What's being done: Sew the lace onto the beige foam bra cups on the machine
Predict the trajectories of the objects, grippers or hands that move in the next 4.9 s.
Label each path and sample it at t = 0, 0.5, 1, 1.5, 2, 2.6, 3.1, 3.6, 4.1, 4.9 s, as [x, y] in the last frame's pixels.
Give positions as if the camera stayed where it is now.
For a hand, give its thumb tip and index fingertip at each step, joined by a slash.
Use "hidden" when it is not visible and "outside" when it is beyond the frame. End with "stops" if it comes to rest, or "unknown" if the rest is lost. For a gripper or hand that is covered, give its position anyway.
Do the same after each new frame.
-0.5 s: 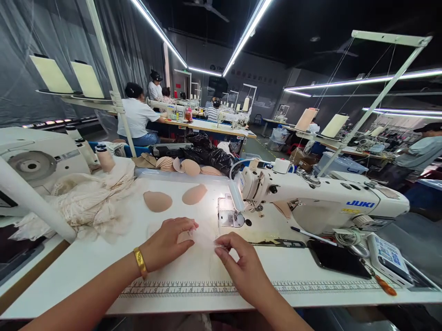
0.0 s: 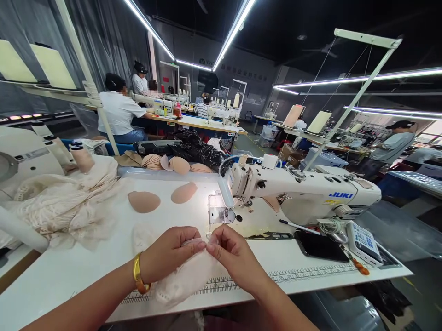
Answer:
sheer cream lace piece: [190, 271] [201, 258] [202, 253] [208, 278] [211, 222] [215, 221] stops
beige foam bra cup: [184, 192] [187, 189] [185, 195] [209, 272] [210, 224] hidden hidden hidden hidden hidden
left hand: [209, 241]/[191, 252] [188, 198]/[189, 195] [184, 189]/[182, 193] [212, 266]/[209, 240] [193, 224]/[196, 220] [209, 223]/[209, 232] [218, 226]/[216, 232] [218, 226]/[216, 234] [221, 219]/[220, 223] [219, 215]/[219, 216]
right hand: [205, 243]/[211, 247] [217, 222]/[222, 235] [219, 221]/[221, 235] [212, 251]/[217, 260] [223, 230]/[219, 226] [235, 226]/[223, 229] [235, 229]/[226, 232] [233, 232]/[224, 234] [235, 226]/[225, 225] [235, 224]/[227, 222]

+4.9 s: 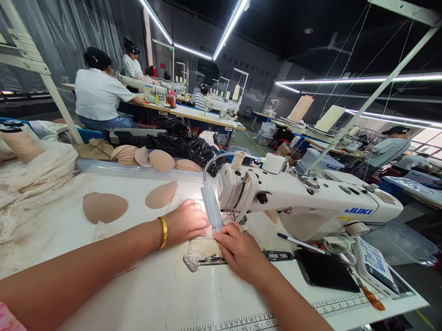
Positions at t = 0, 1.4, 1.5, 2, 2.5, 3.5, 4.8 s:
sheer cream lace piece: [202, 239] [172, 303] [175, 297] [180, 290] [184, 287] [207, 287] [215, 274]
beige foam bra cup: hidden [186, 314] [188, 306] [194, 292] [198, 292] [208, 255] [215, 247]
left hand: [204, 228]/[203, 230] [172, 290]/[189, 266] [168, 272]/[184, 261] [177, 268]/[186, 263] [190, 275]/[200, 263] unknown
right hand: [223, 242]/[213, 240] [204, 294]/[209, 251] [202, 300]/[214, 251] [201, 295]/[220, 248] [202, 293]/[224, 246] [225, 247]/[213, 253] [228, 235]/[215, 236]

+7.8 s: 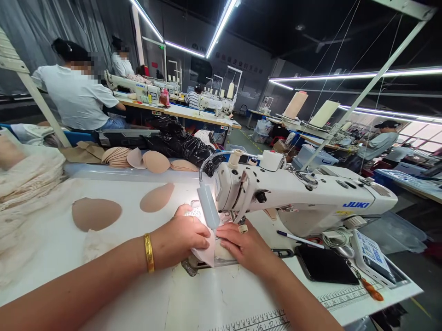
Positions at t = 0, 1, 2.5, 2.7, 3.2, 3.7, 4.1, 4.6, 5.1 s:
sheer cream lace piece: [206, 237] [206, 231] [202, 228] [199, 226] [196, 218] [193, 205] [188, 212] stops
sheer cream lace piece: [99, 246] [99, 246] [99, 246] [99, 246] [99, 246] [99, 246] [99, 246] [107, 277] [135, 280]
beige foam bra cup: [206, 245] [211, 236] [205, 232] [202, 226] [199, 216] [197, 204] [195, 212] stops
left hand: [186, 242]/[197, 250] [190, 237]/[192, 243] [196, 242]/[194, 249] [204, 251]/[195, 257] [198, 240]/[199, 249] [203, 234]/[205, 236] [131, 291]/[143, 281] [95, 252]/[99, 260] [90, 302]/[109, 300]
right hand: [224, 239]/[215, 236] [228, 234]/[222, 231] [225, 245]/[218, 246] [221, 254]/[215, 260] [222, 243]/[214, 243] [224, 236]/[217, 230] [225, 239]/[218, 235] [205, 271]/[196, 275] [170, 300]/[171, 258]

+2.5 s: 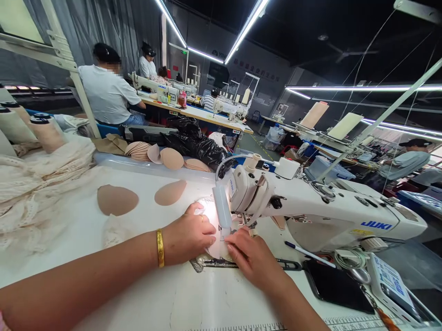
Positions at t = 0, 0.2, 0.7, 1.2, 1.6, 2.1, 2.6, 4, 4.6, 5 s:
sheer cream lace piece: [211, 226] [209, 223] [206, 216] [204, 203] stops
sheer cream lace piece: [119, 232] [119, 232] [119, 232] [119, 232] [119, 232] [121, 260] [152, 265] [153, 304] [152, 301] [149, 309]
beige foam bra cup: [214, 230] [211, 223] [209, 214] [208, 203] stops
beige foam bra cup: [117, 200] [117, 200] [117, 200] [117, 200] [117, 200] [117, 200] [117, 200] [110, 198] [155, 218] [174, 240]
left hand: [204, 239]/[202, 246] [211, 249]/[203, 253] [205, 237]/[206, 246] [211, 232]/[212, 235] [145, 274]/[155, 267] [115, 233]/[118, 242] [117, 274]/[131, 276] [133, 226]/[137, 217] [134, 214]/[130, 214] [167, 246]/[158, 240]
right hand: [232, 246]/[225, 246] [228, 254]/[221, 259] [229, 244]/[221, 243] [231, 237]/[224, 231] [231, 240]/[225, 236] [212, 268]/[203, 270] [180, 288]/[183, 249] [194, 250]/[198, 261] [197, 247]/[194, 255] [188, 258]/[190, 260]

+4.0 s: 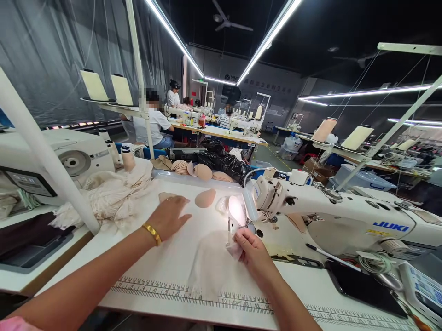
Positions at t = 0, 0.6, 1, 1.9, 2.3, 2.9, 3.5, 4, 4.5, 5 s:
sheer cream lace piece: [211, 264] [211, 261] [212, 262] [229, 227] [235, 237] [242, 234] stops
beige foam bra cup: [168, 200] [200, 213] [215, 230] [226, 225] hidden hidden hidden hidden hidden hidden
left hand: [190, 216]/[190, 211] [200, 204]/[194, 205] [219, 225]/[210, 224] [220, 225]/[211, 227] [225, 239]/[228, 248] [236, 234]/[234, 243] [240, 234]/[239, 241] [241, 234]/[244, 239] [244, 229]/[245, 234] [242, 229]/[243, 232]
right hand: [235, 230]/[235, 243] [237, 228]/[232, 239] [232, 234]/[230, 240] [252, 231]/[240, 232] [244, 243]/[238, 249] [258, 239]/[249, 244] [260, 240]/[250, 243] [256, 239]/[247, 236] [257, 236]/[250, 234] [258, 237]/[248, 231]

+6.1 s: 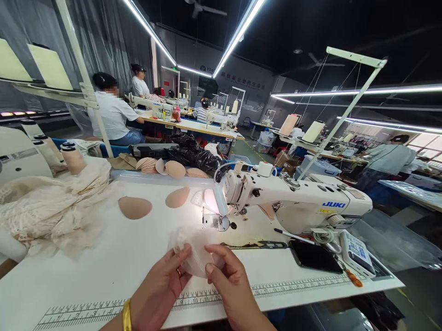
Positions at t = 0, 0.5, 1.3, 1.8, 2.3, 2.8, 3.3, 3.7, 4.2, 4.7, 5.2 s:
sheer cream lace piece: [194, 250] [191, 259] [196, 260] [201, 252] [217, 261] [218, 257] [219, 257] [221, 251] [222, 242] [222, 237] [226, 234]
beige foam bra cup: [202, 255] [199, 265] [206, 262] [209, 256] [219, 240] [219, 235] [219, 233] [219, 229] [218, 224] [218, 222] [216, 216]
left hand: [195, 248]/[197, 247] [191, 237]/[193, 240] [195, 239]/[203, 240] [204, 239]/[212, 243] [202, 252]/[205, 257] [203, 245]/[208, 252] [202, 243]/[207, 250] [202, 235]/[208, 242] [200, 231]/[207, 237] [206, 227]/[207, 236] [211, 224]/[211, 235]
right hand: [206, 264]/[204, 249] [214, 279]/[214, 257] [215, 270]/[224, 247] [218, 273]/[231, 241] [230, 231]/[222, 234] [232, 229]/[222, 232] [232, 229]/[221, 229] [233, 230]/[224, 230] [229, 237]/[222, 242] [235, 232]/[225, 235] [240, 225]/[231, 222]

